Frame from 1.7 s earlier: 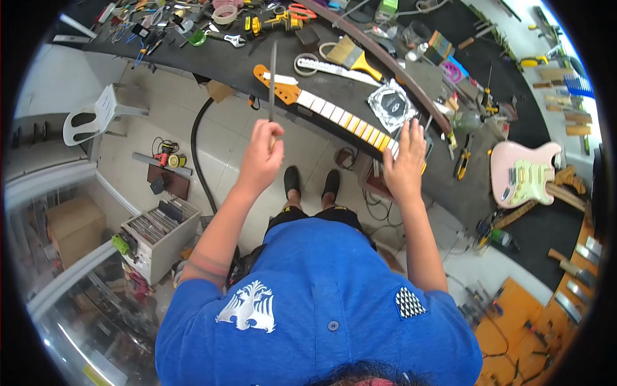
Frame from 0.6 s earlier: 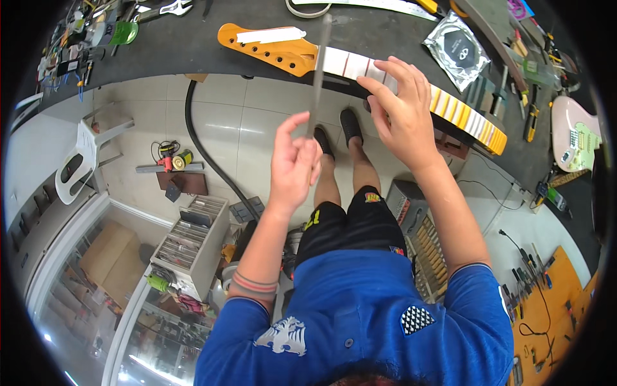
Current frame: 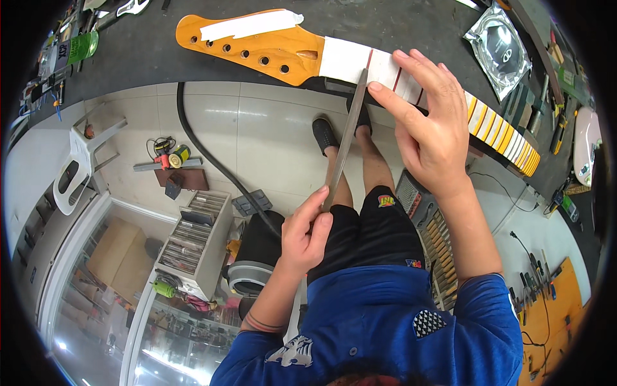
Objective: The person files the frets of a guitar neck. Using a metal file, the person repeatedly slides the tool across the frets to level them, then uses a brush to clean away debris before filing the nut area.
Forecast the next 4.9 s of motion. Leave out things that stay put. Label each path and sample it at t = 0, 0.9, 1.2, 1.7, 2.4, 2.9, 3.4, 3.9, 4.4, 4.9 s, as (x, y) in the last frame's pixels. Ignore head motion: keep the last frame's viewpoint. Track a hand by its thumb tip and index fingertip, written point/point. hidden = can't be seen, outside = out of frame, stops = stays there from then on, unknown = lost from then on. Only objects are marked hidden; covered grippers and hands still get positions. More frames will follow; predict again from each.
pointed metal file with wooden handle: (344, 150) (368, 74) (362, 102) (364, 95) (363, 97) (346, 154) (346, 148) (347, 143) (349, 134) (355, 119)
left hand: (325, 211)/(321, 182) (353, 142)/(355, 98) (342, 178)/(345, 144) (346, 169)/(349, 132) (343, 169)/(347, 135) (327, 217)/(331, 200) (325, 214)/(332, 194) (328, 208)/(337, 184) (329, 206)/(336, 182) (333, 198)/(337, 171)

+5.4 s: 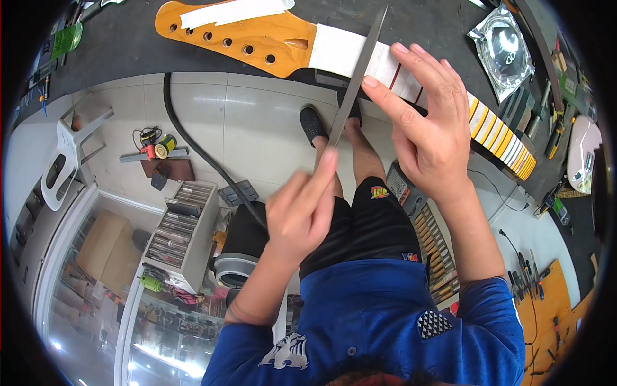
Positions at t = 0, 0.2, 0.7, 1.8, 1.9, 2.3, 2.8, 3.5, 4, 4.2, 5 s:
pointed metal file with wooden handle: (354, 92) (358, 78) (336, 152) (350, 101) (339, 142) (346, 120) (339, 138) (361, 56) (361, 71) (344, 119) (344, 115)
left hand: (320, 178)/(328, 147) (334, 159)/(343, 122) (312, 215)/(319, 198) (325, 190)/(336, 157) (321, 212)/(327, 186) (321, 205)/(331, 178) (322, 207)/(326, 181) (343, 145)/(353, 101) (341, 158)/(349, 117) (324, 202)/(330, 174) (318, 192)/(317, 157)

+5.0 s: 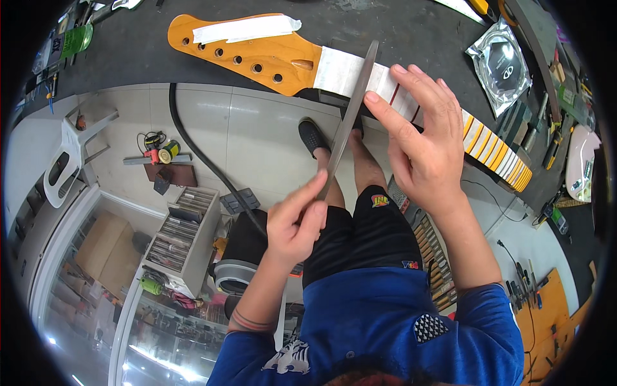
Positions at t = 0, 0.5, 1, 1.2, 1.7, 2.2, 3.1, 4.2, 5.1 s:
pointed metal file with wooden handle: (345, 130) (358, 107) (346, 136) (357, 96) (363, 83) (364, 77) (365, 75) (340, 153) (338, 132)
left hand: (318, 203)/(318, 170) (331, 189)/(334, 157) (321, 208)/(326, 180) (332, 183)/(339, 148) (341, 166)/(348, 127) (339, 165)/(350, 124) (335, 174)/(344, 135) (318, 217)/(321, 196) (313, 207)/(307, 168)
right hand: (398, 128)/(369, 96) (398, 131)/(371, 98) (395, 130)/(371, 101) (389, 132)/(365, 103) (392, 129)/(366, 100) (391, 130)/(366, 100) (402, 130)/(365, 98) (408, 132)/(367, 98) (410, 125)/(374, 96)

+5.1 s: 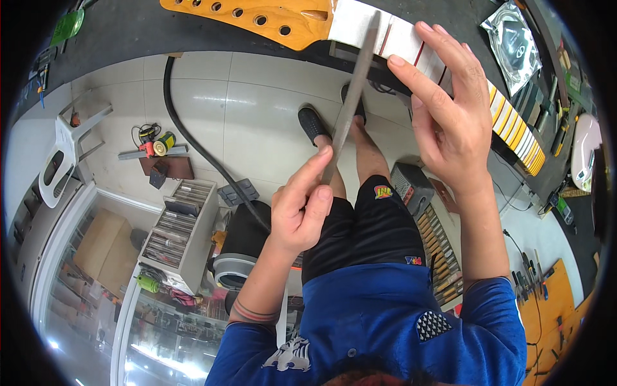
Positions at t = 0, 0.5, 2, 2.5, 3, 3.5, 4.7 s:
pointed metal file with wooden handle: (350, 104) (388, 41) (358, 110) (346, 119) (389, 32) (381, 49) (333, 159)
left hand: (323, 189)/(316, 145) (366, 123)/(373, 71) (330, 191)/(336, 160) (323, 199)/(322, 168) (363, 126)/(374, 69) (355, 141)/(371, 86) (334, 245)/(319, 225)

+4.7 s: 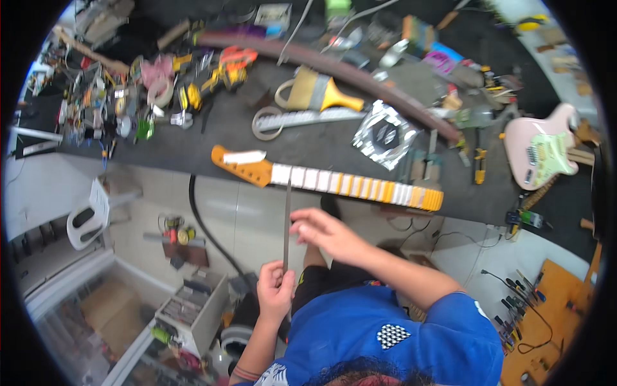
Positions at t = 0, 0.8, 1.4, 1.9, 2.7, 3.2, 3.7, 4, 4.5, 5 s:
pointed metal file with wooden handle: (287, 232) (285, 264) (375, 207) (401, 175) (406, 182) (426, 159) (442, 150) stops
blunt-tipped metal file with wooden handle: hidden hidden hidden hidden hidden hidden hidden (566, 63) hidden (417, 166)
left hand: (290, 273)/(282, 263) (283, 274)/(277, 271) (369, 213)/(369, 207) (378, 178)/(382, 173) (397, 183)/(403, 177) (408, 188)/(419, 172) (387, 207)/(391, 191) (383, 208)/(383, 192) (386, 215)/(384, 201) (394, 198)/(404, 197)
right hand: (301, 227)/(292, 215) (292, 274)/(298, 257) (379, 217)/(385, 200) (448, 187)/(446, 183) (422, 189)/(416, 171) (433, 171)/(434, 165) (525, 96)/(525, 93) (539, 51)/(539, 60) (547, 87)/(539, 90) (388, 226)/(378, 227)

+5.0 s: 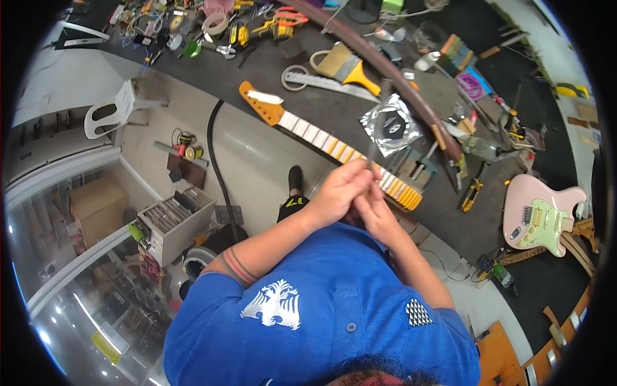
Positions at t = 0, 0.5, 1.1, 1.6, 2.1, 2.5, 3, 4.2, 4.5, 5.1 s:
blunt-tipped metal file with wooden handle: (376, 140) (255, 187) (230, 175) (280, 139) (285, 154) (293, 132) (294, 132) (288, 137) (297, 150) (302, 138)
left hand: (367, 172)/(378, 177) (250, 207)/(254, 204) (214, 185)/(219, 179) (270, 174)/(274, 153) (272, 182)/(278, 164) (283, 171)/(289, 150) (281, 170)/(288, 148) (279, 174)/(282, 151) (284, 185)/(289, 166) (292, 177)/(298, 157)
right hand: (357, 197)/(350, 196) (289, 186)/(291, 189) (290, 185)/(296, 186) (315, 151)/(305, 132) (314, 150)/(304, 133) (314, 149)/(305, 132) (315, 151)/(305, 134) (322, 159)/(313, 139) stops

